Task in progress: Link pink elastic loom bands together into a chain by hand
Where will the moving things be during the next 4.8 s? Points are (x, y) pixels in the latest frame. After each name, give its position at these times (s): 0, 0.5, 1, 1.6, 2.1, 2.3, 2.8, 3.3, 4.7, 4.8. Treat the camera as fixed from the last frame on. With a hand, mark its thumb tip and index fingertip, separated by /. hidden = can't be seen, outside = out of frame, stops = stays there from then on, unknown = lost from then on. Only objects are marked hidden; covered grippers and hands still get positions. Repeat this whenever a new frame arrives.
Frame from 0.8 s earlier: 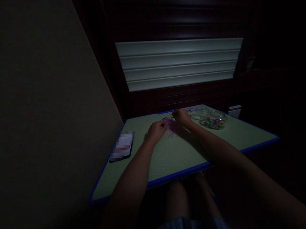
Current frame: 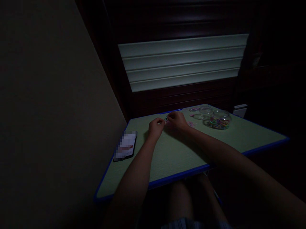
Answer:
left hand: (164, 121)/(164, 122) (164, 121)/(163, 120) (162, 122)/(162, 120) (160, 120)/(160, 119) (160, 120)/(161, 119) (161, 120)/(161, 119) (161, 121)/(162, 119) (161, 121)/(162, 119) stops
right hand: (168, 117)/(167, 118) (167, 119)/(165, 120) (165, 120)/(164, 121) (165, 119)/(163, 120) (166, 116)/(165, 120) (163, 119)/(163, 124) (164, 120)/(164, 124) (164, 121)/(165, 121) stops

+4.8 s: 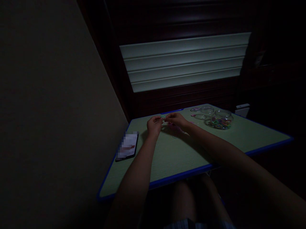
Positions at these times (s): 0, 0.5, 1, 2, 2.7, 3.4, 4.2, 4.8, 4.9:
green elastic band: (164, 118) (164, 120) (165, 122) (166, 122) (205, 104) hidden hidden hidden hidden
left hand: (163, 118)/(161, 117) (163, 120)/(162, 119) (164, 121)/(164, 121) (164, 122)/(165, 121) (169, 125)/(169, 125) stops
right hand: (165, 119)/(166, 120) (166, 116)/(166, 119) (166, 119)/(164, 119) (168, 120)/(167, 120) (205, 103)/(203, 103) (221, 103)/(221, 103) (192, 112)/(190, 112) (188, 117)/(186, 117) (187, 116)/(185, 116)

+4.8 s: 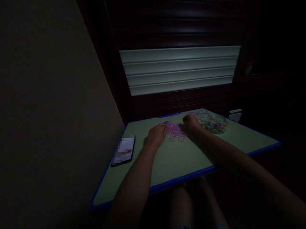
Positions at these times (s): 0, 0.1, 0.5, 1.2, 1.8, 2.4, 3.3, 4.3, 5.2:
purple elastic band: hidden hidden hidden hidden hidden (180, 122) (168, 123) stops
left hand: (166, 129)/(166, 130) (166, 129)/(166, 130) (166, 130)/(165, 130) (166, 130)/(166, 130) (166, 130)/(166, 130) (166, 130)/(166, 130) (166, 127)/(167, 127) (167, 125)/(166, 125) (164, 125)/(164, 124)
right hand: (185, 121)/(183, 121) (184, 120)/(182, 120) (183, 121)/(182, 121) (182, 121)/(181, 122) (182, 124)/(180, 123) (182, 121)/(181, 121) (171, 121)/(170, 122) (169, 123)/(169, 124) (167, 124)/(167, 125)

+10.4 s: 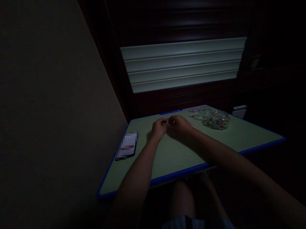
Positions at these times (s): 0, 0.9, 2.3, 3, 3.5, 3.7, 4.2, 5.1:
right hand: (170, 124)/(168, 123) (168, 121)/(169, 123) (168, 122)/(168, 121) (189, 109)/(188, 111) (216, 102)/(213, 102) (218, 102)/(214, 102) (216, 103)/(213, 103) (188, 114)/(186, 115)

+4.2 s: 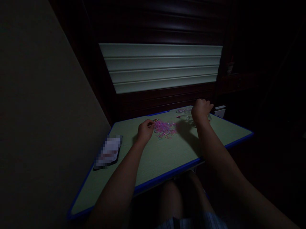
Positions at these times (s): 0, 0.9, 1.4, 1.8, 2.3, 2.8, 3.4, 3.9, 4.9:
pink elastic band: (179, 117) hidden hidden hidden hidden hidden hidden hidden (156, 120)
right hand: (199, 104)/(197, 104) (174, 116)/(173, 116) (178, 118)/(177, 117) stops

